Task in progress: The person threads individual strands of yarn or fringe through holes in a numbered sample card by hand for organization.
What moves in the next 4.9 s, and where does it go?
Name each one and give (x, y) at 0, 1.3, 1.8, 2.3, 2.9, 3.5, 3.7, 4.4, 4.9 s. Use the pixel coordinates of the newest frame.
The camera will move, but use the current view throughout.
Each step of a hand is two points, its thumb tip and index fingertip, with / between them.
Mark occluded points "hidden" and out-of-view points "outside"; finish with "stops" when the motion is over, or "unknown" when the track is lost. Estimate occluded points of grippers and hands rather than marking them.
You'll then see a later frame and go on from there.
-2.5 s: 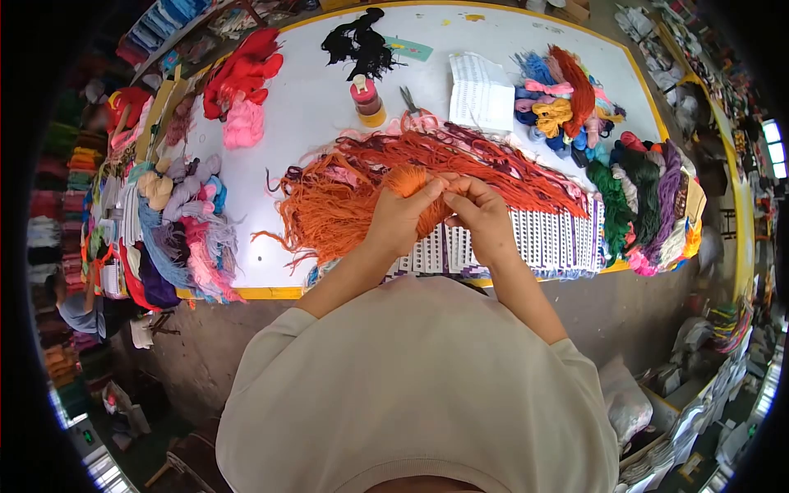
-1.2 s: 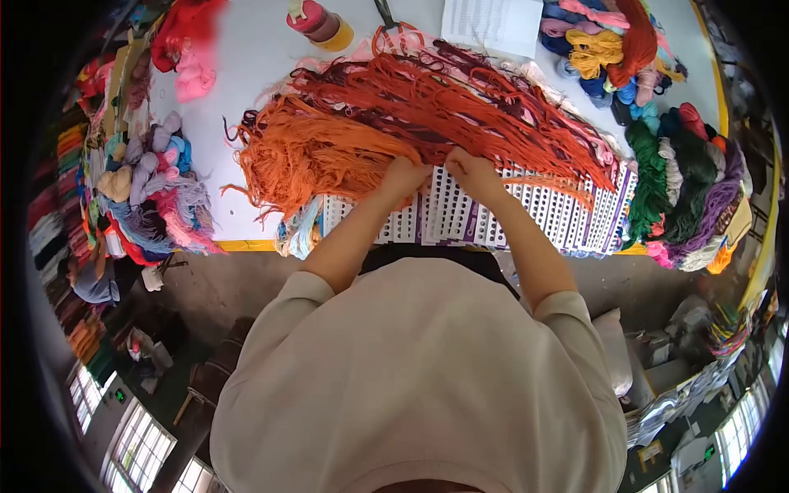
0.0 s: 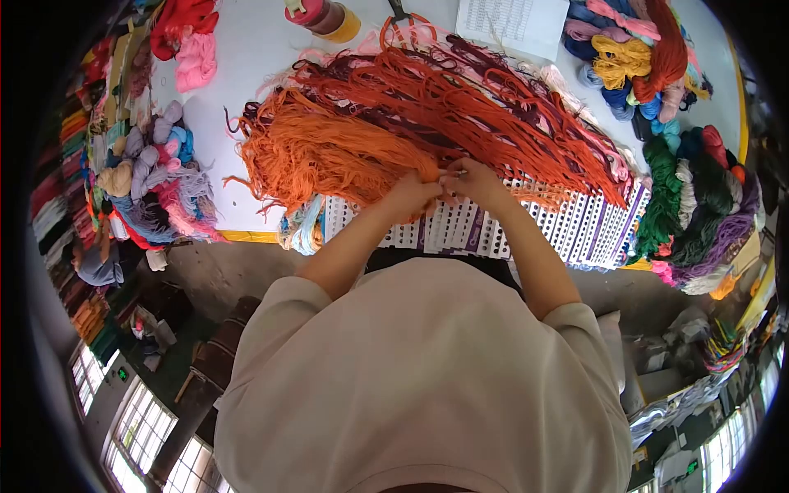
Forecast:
orange yarn bundle: (335, 153) (261, 288) (258, 307) (265, 304) (266, 302) (266, 305) (264, 306) (301, 198) (293, 174)
orange yarn strand: hidden hidden hidden hidden hidden hidden hidden (527, 193) (603, 214)
left hand: (449, 189)/(454, 194) (321, 277)/(385, 245) (325, 295)/(378, 286) (345, 299)/(398, 280) (340, 287)/(398, 278) (340, 295)/(401, 283) (335, 299)/(397, 286) (242, 171)/(245, 165) (317, 165)/(331, 155)
right hand: (448, 181)/(455, 177) (372, 283)/(372, 269) (381, 313)/(376, 305) (393, 297)/(387, 286) (395, 300)/(392, 289) (394, 305)/(390, 280) (386, 303)/(383, 287) (616, 247)/(612, 243) (631, 220)/(636, 211)

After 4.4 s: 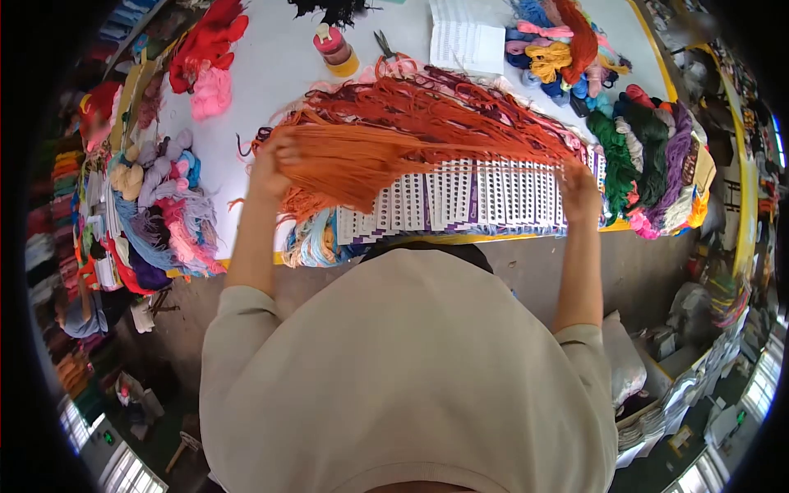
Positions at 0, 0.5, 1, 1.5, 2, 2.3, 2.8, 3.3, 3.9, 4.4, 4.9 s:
orange yarn bundle: (330, 164) (325, 145) (352, 148) (348, 145) (355, 143) (353, 147) (320, 147) (330, 147) (321, 172) stops
orange yarn strand: (505, 152) (569, 173) (532, 160) (523, 163) (524, 158) (523, 161) (389, 151) hidden hidden hidden hidden
left hand: (284, 136)/(287, 132) (345, 139)/(355, 133) (444, 159)/(443, 166) (423, 150)/(427, 158) (455, 161)/(458, 162) (449, 166)/(449, 168) (280, 129)/(288, 131) (387, 109)/(420, 103) (411, 128)/(443, 113) (418, 127)/(448, 115) (396, 113)/(436, 117)
right hand: (584, 169)/(580, 166) (592, 168)/(594, 161) (455, 156)/(455, 156) (453, 162)/(458, 162) (454, 159)/(454, 160) (453, 163)/(454, 162) (450, 177)/(456, 169) (429, 133)/(425, 122) (440, 136)/(434, 135) (436, 145)/(433, 142) (459, 132)/(453, 132)

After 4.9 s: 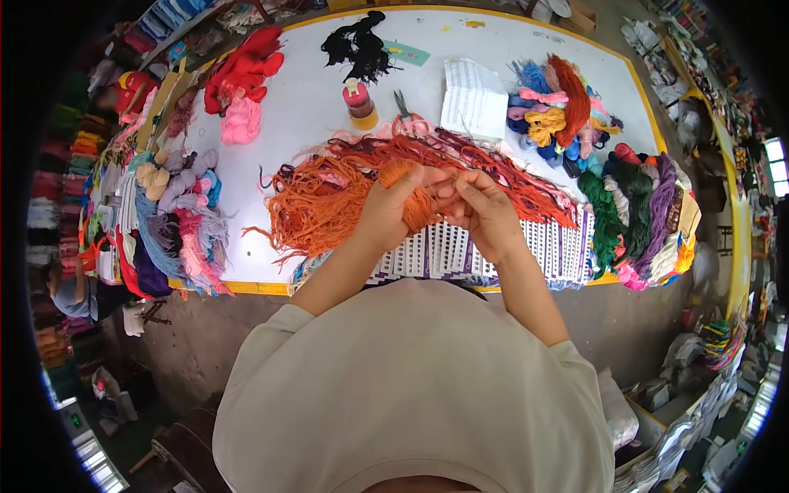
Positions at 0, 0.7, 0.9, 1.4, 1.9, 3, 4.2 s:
orange yarn bundle: (348, 207) (351, 207) (351, 206) (354, 193) (320, 199) (369, 193) (378, 182)
orange yarn strand: hidden hidden hidden (473, 187) (593, 228) (530, 214) (524, 216)
left hand: (412, 166)/(442, 172) (433, 178)/(451, 176) (441, 189)/(449, 182) (384, 166)/(394, 168) (233, 171)/(241, 167) (437, 215)/(437, 219) (453, 198)/(458, 203)
right hand: (459, 184)/(454, 184) (452, 197)/(452, 195) (457, 191)/(456, 188) (513, 188)/(508, 192) (667, 241)/(665, 243) (464, 212)/(466, 213) (462, 216)/(462, 213)

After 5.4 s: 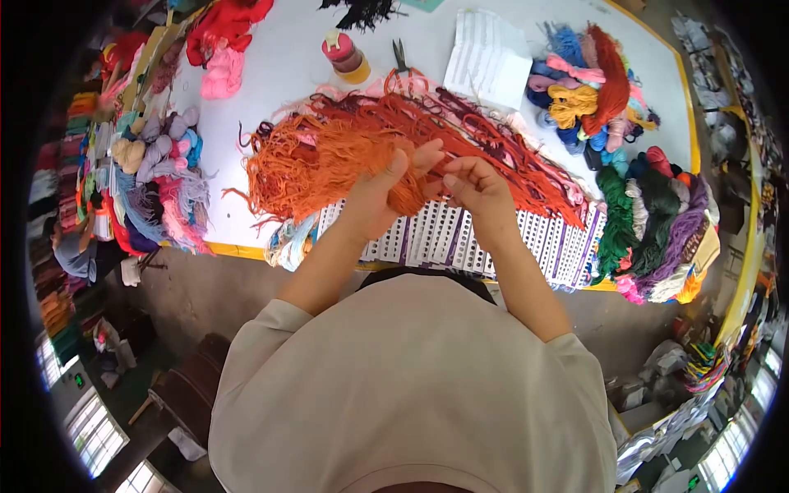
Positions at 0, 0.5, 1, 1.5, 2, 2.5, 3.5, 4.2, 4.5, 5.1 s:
orange yarn bundle: (335, 166) (303, 214) (301, 229) (302, 231) (306, 229) (309, 232) (334, 169) (357, 167) stops
orange yarn strand: hidden hidden hidden hidden hidden hidden (573, 253) (546, 218) (542, 222) (530, 214)
left hand: (402, 154)/(434, 153) (397, 199)/(423, 196) (410, 224)/(429, 218) (389, 208)/(428, 214) (405, 215)/(442, 216) (417, 232)/(437, 222) (322, 161)/(335, 157) (447, 198)/(445, 206) (436, 185)/(436, 191) (430, 195)/(429, 196)
right hand: (446, 181)/(446, 169) (426, 220)/(426, 221) (428, 243)/(426, 240) (452, 232)/(443, 229) (431, 235)/(429, 226) (441, 238)/(434, 231) (605, 236)/(606, 227) (464, 199)/(467, 199) (463, 200)/(465, 199) (462, 206)/(468, 198)

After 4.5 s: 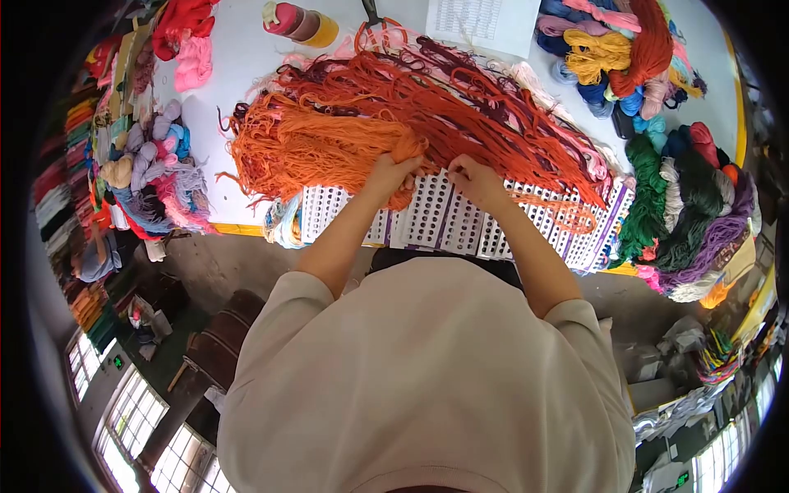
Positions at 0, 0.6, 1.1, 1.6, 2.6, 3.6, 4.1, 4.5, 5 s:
orange yarn bundle: (323, 148) (324, 150) (283, 167) (249, 266) (241, 288) (284, 211) (302, 157) (280, 152) (326, 162)
orange yarn strand: (549, 206) (532, 197) (359, 159) hidden hidden hidden hidden hidden hidden
orange yarn strand: hidden hidden hidden hidden hidden (476, 220) (480, 243) (647, 285) (571, 213)
left hand: (418, 159)/(420, 166) (411, 173)/(411, 172) (271, 148)/(291, 151) (322, 257)/(383, 226) (330, 284)/(358, 273) (257, 177)/(254, 185) (222, 154)/(230, 151) (155, 195)/(156, 201) (448, 176)/(448, 182)
right hand: (452, 177)/(456, 173) (447, 187)/(457, 175) (447, 194)/(452, 174) (370, 259)/(371, 247) (392, 292)/(386, 287) (553, 256)/(544, 249) (676, 276)/(674, 274) (698, 316)/(697, 311) (485, 179)/(485, 176)

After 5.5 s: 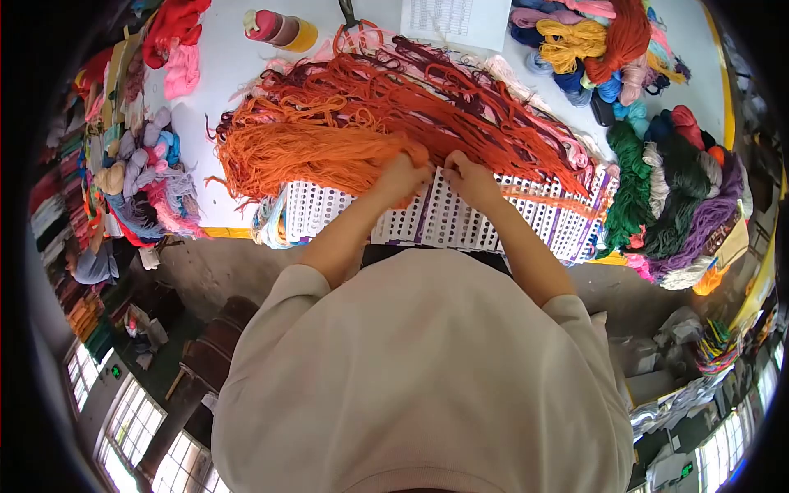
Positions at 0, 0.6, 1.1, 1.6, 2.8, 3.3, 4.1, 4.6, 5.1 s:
orange yarn bundle: (314, 154) (315, 153) (301, 152) (252, 199) (243, 290) (244, 285) (283, 152) (303, 160) (323, 152)
orange yarn strand: (549, 201) (535, 193) (376, 156) hidden hidden hidden hidden hidden hidden
orange yarn strand: hidden hidden hidden hidden hidden hidden (550, 181) (563, 213) (542, 197)
left hand: (426, 170)/(425, 176) (426, 168)/(436, 169) (299, 136)/(295, 148) (312, 178)/(350, 166) (317, 287)/(372, 270) (345, 284)/(373, 276) (183, 151)/(182, 154) (410, 162)/(415, 167) (450, 177)/(447, 183)
right hand: (448, 172)/(451, 168) (446, 174)/(449, 167) (441, 185)/(450, 168) (411, 193)/(414, 178) (366, 296)/(365, 289) (384, 292)/(381, 283) (645, 243)/(645, 244) (497, 178)/(494, 174) (460, 175)/(463, 172)

